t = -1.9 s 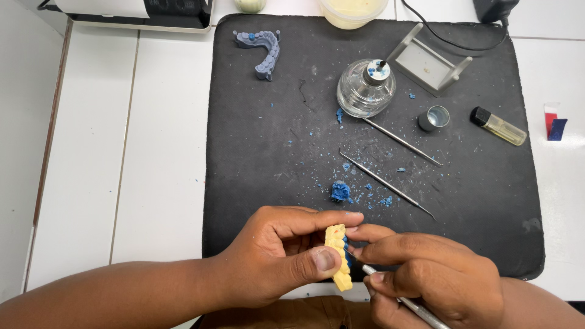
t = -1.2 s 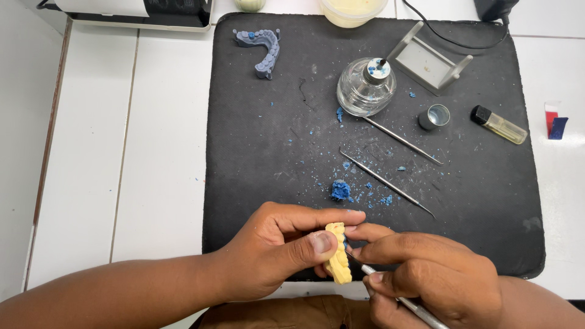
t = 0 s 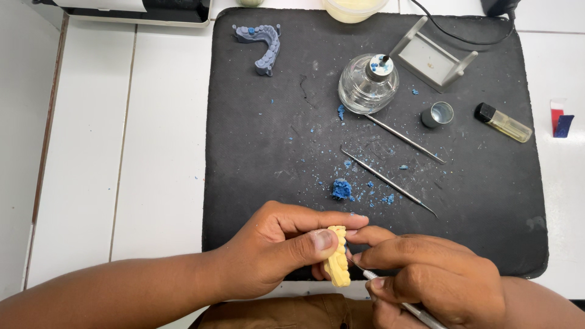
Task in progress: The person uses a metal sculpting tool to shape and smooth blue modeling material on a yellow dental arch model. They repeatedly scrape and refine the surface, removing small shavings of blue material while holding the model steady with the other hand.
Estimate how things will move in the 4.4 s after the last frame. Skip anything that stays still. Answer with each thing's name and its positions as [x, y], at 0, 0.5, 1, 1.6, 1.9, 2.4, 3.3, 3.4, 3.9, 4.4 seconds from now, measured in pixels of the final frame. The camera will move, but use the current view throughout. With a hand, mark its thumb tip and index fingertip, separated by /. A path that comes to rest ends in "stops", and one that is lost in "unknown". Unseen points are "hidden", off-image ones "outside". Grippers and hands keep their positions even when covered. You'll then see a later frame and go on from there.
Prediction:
yellow dental arch model with blue wax: [338, 256] [330, 254] [317, 255] [334, 234] [330, 232] [314, 229] [338, 261] [338, 263] [343, 264] [343, 266]
metal sculpting knife with thick handle: [409, 306] [423, 309] [420, 310] [445, 290] [451, 283] [421, 263] [427, 316] [427, 317] [419, 315] [420, 316]
left hand: [329, 234]/[361, 225] [324, 233]/[360, 223] [304, 234]/[343, 222] [316, 215]/[354, 197] [316, 213]/[354, 195] [295, 201]/[346, 187] [328, 277]/[355, 218] [330, 279]/[359, 220] [336, 278]/[363, 220] [336, 279]/[361, 220]
right hand: [368, 280]/[387, 286] [381, 284]/[397, 293] [363, 293]/[381, 291] [384, 261]/[399, 270] [389, 262]/[408, 267] [377, 240]/[387, 239] [377, 284]/[400, 280] [377, 288]/[398, 281] [376, 291]/[391, 274] [373, 288]/[393, 281]

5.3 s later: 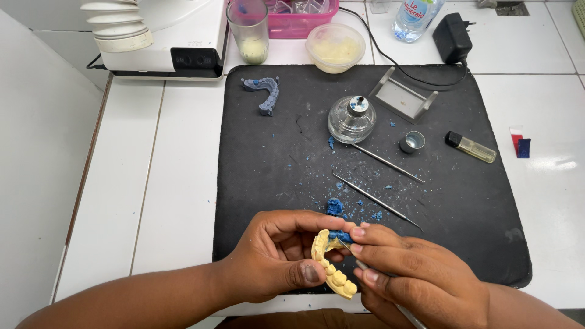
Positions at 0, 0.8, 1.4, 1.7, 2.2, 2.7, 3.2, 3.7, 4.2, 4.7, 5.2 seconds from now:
yellow dental arch model with blue wax: [327, 260] [330, 261] [329, 261] [320, 250] [305, 232] [315, 214] [318, 225] [319, 235] [321, 240] stops
metal sculpting knife with thick handle: [392, 298] [394, 296] [394, 298] [417, 297] [419, 235] [403, 251] [420, 273] [397, 283] [397, 288] [393, 292] [397, 294]
left hand: [319, 269]/[345, 227] [322, 273]/[347, 228] [318, 272]/[345, 228] [299, 246]/[338, 217] [304, 252]/[313, 176] [295, 208]/[314, 188] [295, 216]/[310, 207] [301, 234]/[310, 214] [306, 242]/[311, 218] stops
right hand: [358, 278]/[370, 269] [359, 275]/[370, 268] [359, 275]/[375, 273] [381, 285]/[392, 279] [393, 218]/[378, 208] [356, 236]/[363, 214] [371, 256]/[387, 243] [365, 264]/[373, 255] [362, 266]/[370, 260] [358, 266]/[366, 262] [362, 268]/[375, 268]

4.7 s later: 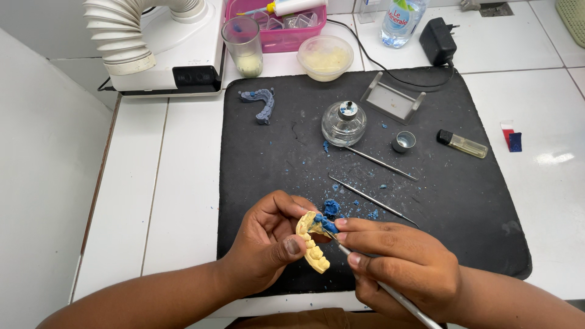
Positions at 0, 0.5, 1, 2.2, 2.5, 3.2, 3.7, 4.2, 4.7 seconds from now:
left hand: [297, 239]/[304, 220] [294, 239]/[303, 221] [299, 246]/[304, 223] [298, 251]/[303, 223] [298, 250]/[301, 223] [296, 251]/[301, 224] [296, 250]/[303, 222] [293, 245]/[302, 225] [296, 252]/[299, 226]
right hand: [349, 261]/[355, 256] [353, 263]/[364, 261] [350, 262]/[361, 262] [351, 267]/[360, 263] [350, 265]/[361, 266] [350, 262]/[367, 267] stops

